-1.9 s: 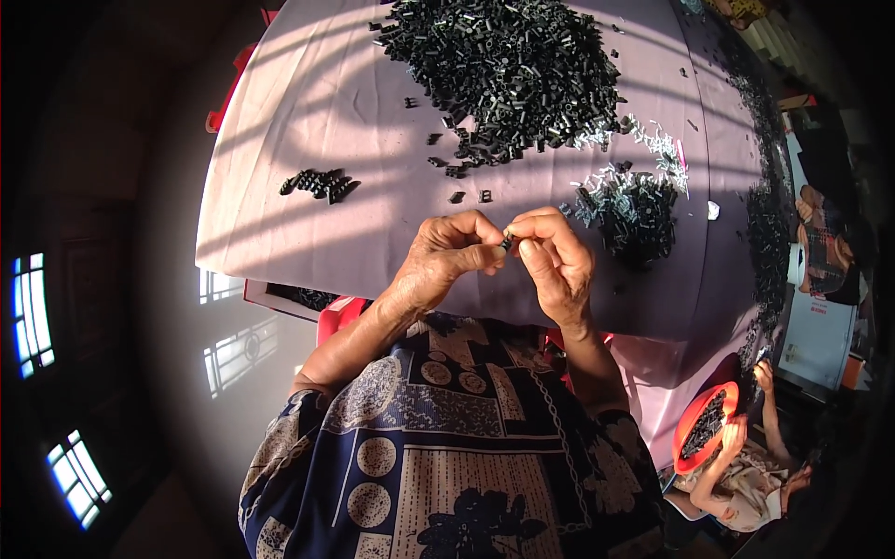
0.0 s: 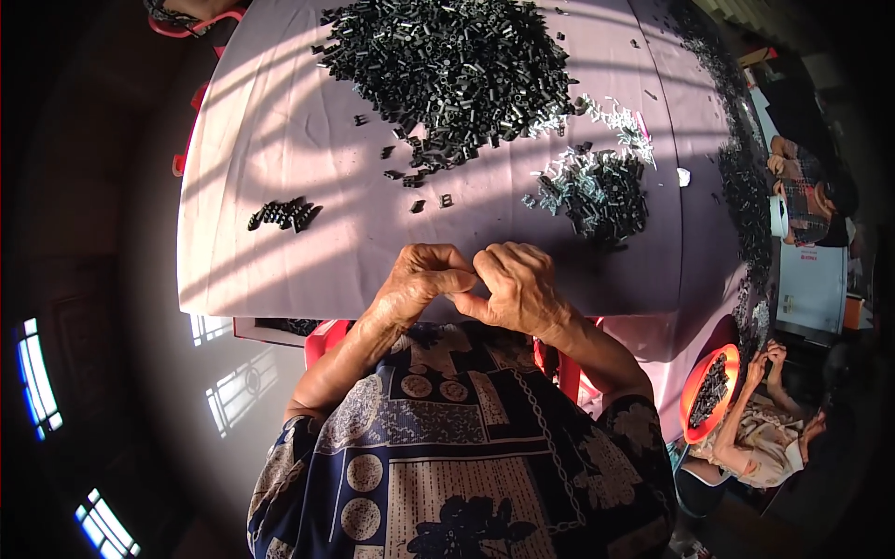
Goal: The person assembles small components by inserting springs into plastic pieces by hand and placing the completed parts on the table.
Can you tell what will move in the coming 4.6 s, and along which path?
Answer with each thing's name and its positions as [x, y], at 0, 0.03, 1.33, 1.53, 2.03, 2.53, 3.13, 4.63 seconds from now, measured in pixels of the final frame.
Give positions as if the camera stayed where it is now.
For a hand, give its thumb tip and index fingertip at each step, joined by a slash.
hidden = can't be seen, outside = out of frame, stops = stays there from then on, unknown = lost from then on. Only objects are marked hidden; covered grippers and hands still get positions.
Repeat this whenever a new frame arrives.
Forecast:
black plastic assembly: hidden hidden [432, 257] [375, 234] [280, 197] stops
left hand: [478, 295]/[476, 298] [478, 296]/[476, 298] [448, 289]/[442, 289] [380, 275]/[370, 274] [324, 235]/[313, 223] [397, 256]/[391, 246] [419, 233]/[423, 207] [414, 179]/[422, 159]
right hand: [470, 302]/[496, 287] [470, 301]/[496, 288] [531, 228]/[537, 218] [541, 201]/[546, 203] [474, 249]/[474, 244] [444, 275]/[444, 267] [466, 259]/[464, 251] [466, 274]/[465, 266]

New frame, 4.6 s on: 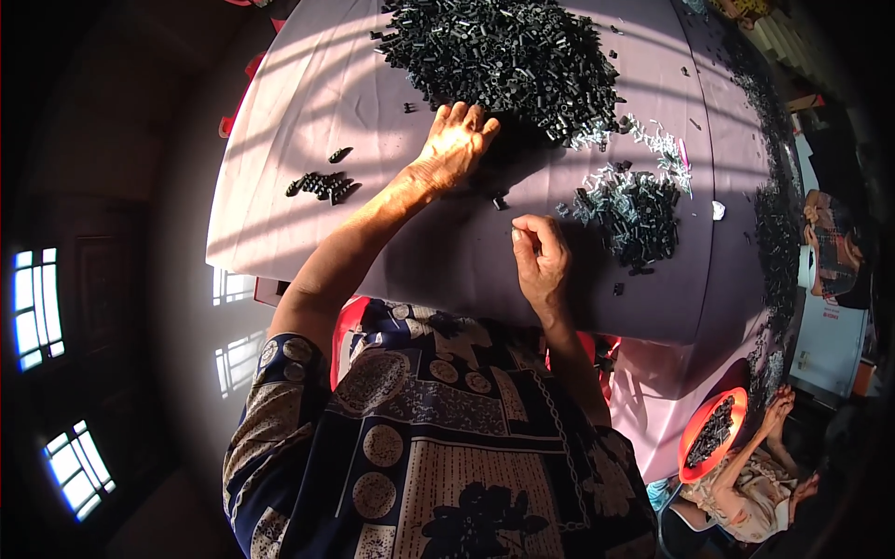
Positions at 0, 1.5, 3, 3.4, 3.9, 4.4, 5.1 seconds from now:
black plastic housing: hidden [505, 239] [472, 257] [477, 257] [474, 257] [482, 265] [474, 244]
small metal spring: hidden [514, 238] [485, 256] [486, 258] hidden hidden hidden
left hand: [487, 156]/[497, 138] [509, 255]/[515, 248] [479, 273]/[486, 266] [482, 271]/[490, 264] [479, 275]/[483, 269] [489, 278]/[489, 275] [480, 260]/[483, 259]
right hand: [530, 247]/[530, 239] [528, 253]/[531, 248] [503, 266]/[505, 261] [504, 268]/[504, 261] [492, 264]/[493, 260] [503, 273]/[501, 271] [504, 268]/[502, 248]

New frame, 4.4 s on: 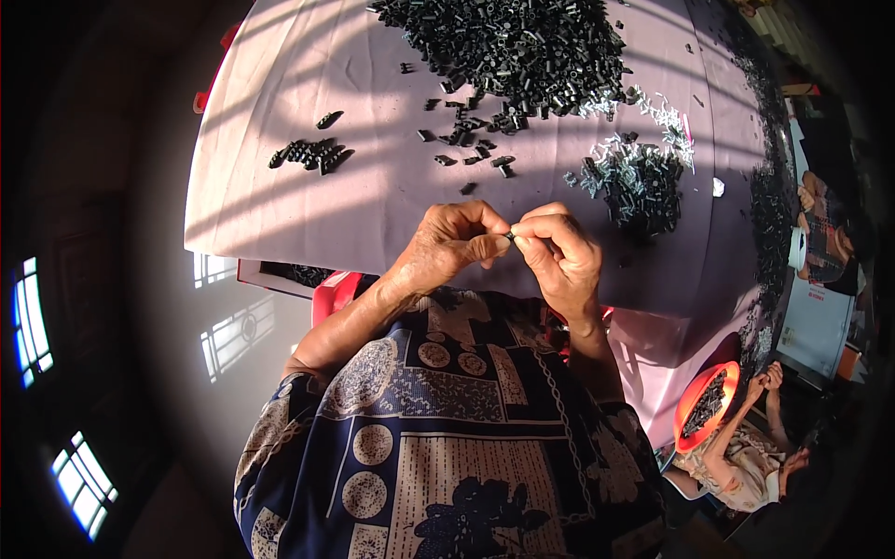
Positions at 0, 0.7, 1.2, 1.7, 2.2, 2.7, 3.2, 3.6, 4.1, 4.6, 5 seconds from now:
black plastic housing: [508, 238] [498, 211] [431, 215] [406, 241] [447, 226] [487, 226] [503, 222] [499, 222] [507, 227] [502, 219] [493, 217]
small black plastic insert: [468, 189] [468, 189] [468, 189] [484, 190] [502, 191] [515, 208] [511, 208] [508, 211] [515, 217] [519, 205] [513, 207]
left hand: [517, 254]/[516, 250] [507, 232]/[509, 231] [444, 236]/[446, 236] [416, 265]/[418, 262] [453, 250]/[456, 243] [494, 248]/[497, 239] [513, 249]/[512, 243] [512, 242]/[507, 238] [517, 246]/[513, 243] [509, 235]/[508, 232] [497, 235]/[500, 228]
right hand: [535, 249]/[534, 247] [534, 242]/[533, 218] [486, 174]/[493, 170] [445, 206]/[437, 195] [491, 211]/[488, 192] [525, 228]/[524, 218] [528, 224]/[533, 217] [524, 223]/[528, 217] [532, 235]/[530, 226] [526, 239]/[527, 215] [501, 252]/[517, 208]

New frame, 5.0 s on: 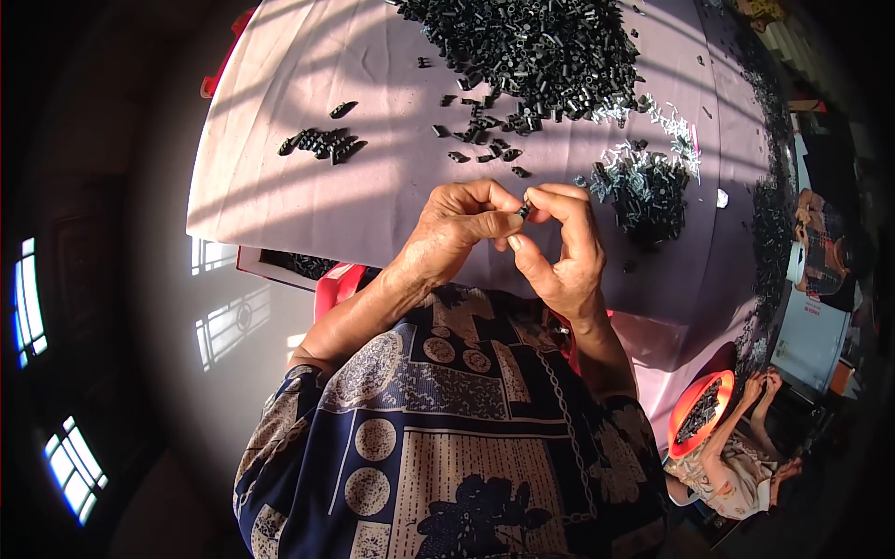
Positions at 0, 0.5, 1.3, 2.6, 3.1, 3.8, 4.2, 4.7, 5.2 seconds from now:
black plastic housing: [523, 212] [517, 231] hidden [508, 220] [517, 220] hidden hidden hidden hidden
small metal spring: hidden hidden hidden hidden hidden [512, 188] [512, 188] [534, 216] [560, 251]
left hand: [526, 230]/[529, 224] [519, 245]/[522, 241] [523, 243]/[521, 244] [513, 231]/[518, 223] [518, 237]/[524, 224] [498, 205]/[509, 189] [466, 244]/[480, 244] [498, 232]/[490, 230] [572, 276]/[567, 272]
right hand: [529, 247]/[549, 204] [515, 259]/[537, 229] [515, 258]/[534, 227] [553, 207]/[551, 195] [550, 213]/[549, 203] [566, 214]/[563, 210] [557, 208]/[553, 203] [519, 229]/[522, 226] [587, 267]/[583, 271]

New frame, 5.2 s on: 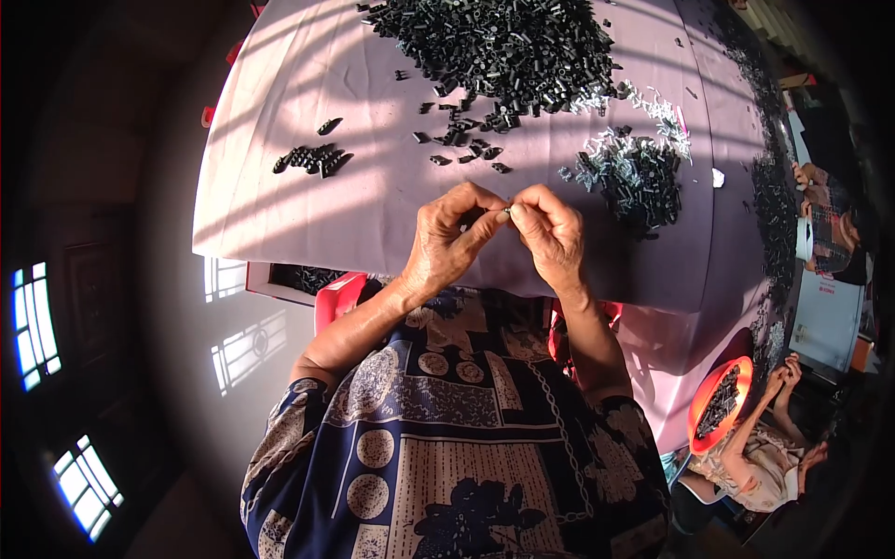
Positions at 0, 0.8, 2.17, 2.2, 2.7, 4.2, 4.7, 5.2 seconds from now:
black plastic housing: hidden hidden [434, 228] [435, 226] [446, 228] [423, 238] [417, 240] [422, 231]
small metal spring: [508, 211] hidden [466, 202] stops
small metal spring: hidden hidden [479, 233] [480, 232] [461, 227] hidden hidden hidden
left hand: [513, 227]/[509, 224] [502, 200]/[501, 196] [436, 236]/[451, 230] [436, 234]/[451, 228] [451, 240]/[455, 222] [432, 258]/[432, 251] [429, 263]/[431, 253] [429, 248]/[432, 243]
right hand: [525, 214]/[526, 221] [563, 205]/[556, 206] [496, 246]/[499, 243] [497, 245]/[500, 242] [479, 242]/[481, 239] [485, 252]/[476, 241] [480, 249]/[464, 247] [478, 242]/[468, 236]

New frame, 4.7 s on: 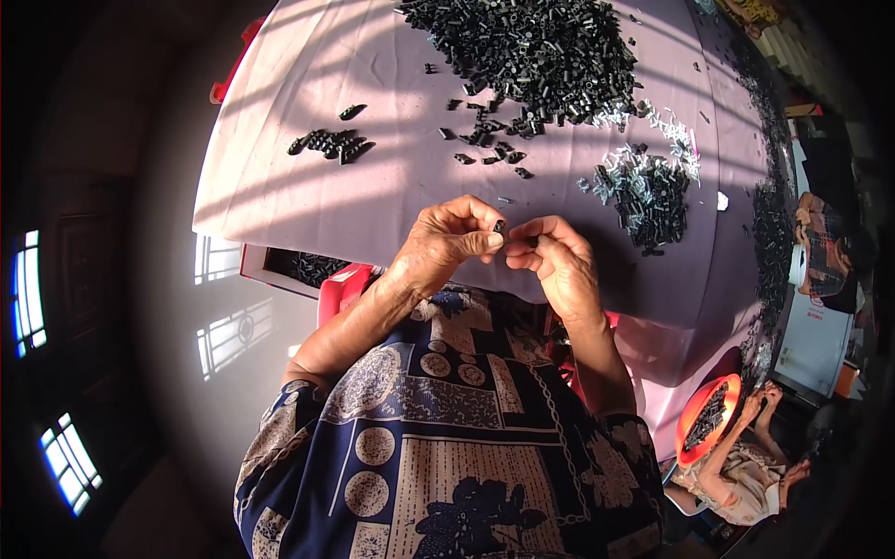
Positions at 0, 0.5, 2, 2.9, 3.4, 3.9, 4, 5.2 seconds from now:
black plastic housing: [499, 228] [499, 219] [528, 230] [538, 247] [537, 250] [540, 236] [540, 241] hidden
small black plastic insert: [533, 242] [538, 228] [570, 213] [547, 240] [540, 246] [547, 230] [548, 235] hidden
left hand: [511, 253]/[511, 242] [506, 238]/[508, 233] [535, 253]/[534, 248] [544, 266]/[547, 258] [538, 268]/[541, 264] [539, 260]/[542, 254] [541, 266]/[542, 260] [535, 291]/[537, 287]
right hand: [555, 245]/[538, 241] [560, 237]/[549, 230] [589, 229]/[571, 218] [566, 251]/[566, 246] [557, 260]/[558, 256] [570, 250]/[563, 240] [571, 252]/[565, 242] [527, 289]/[555, 287]

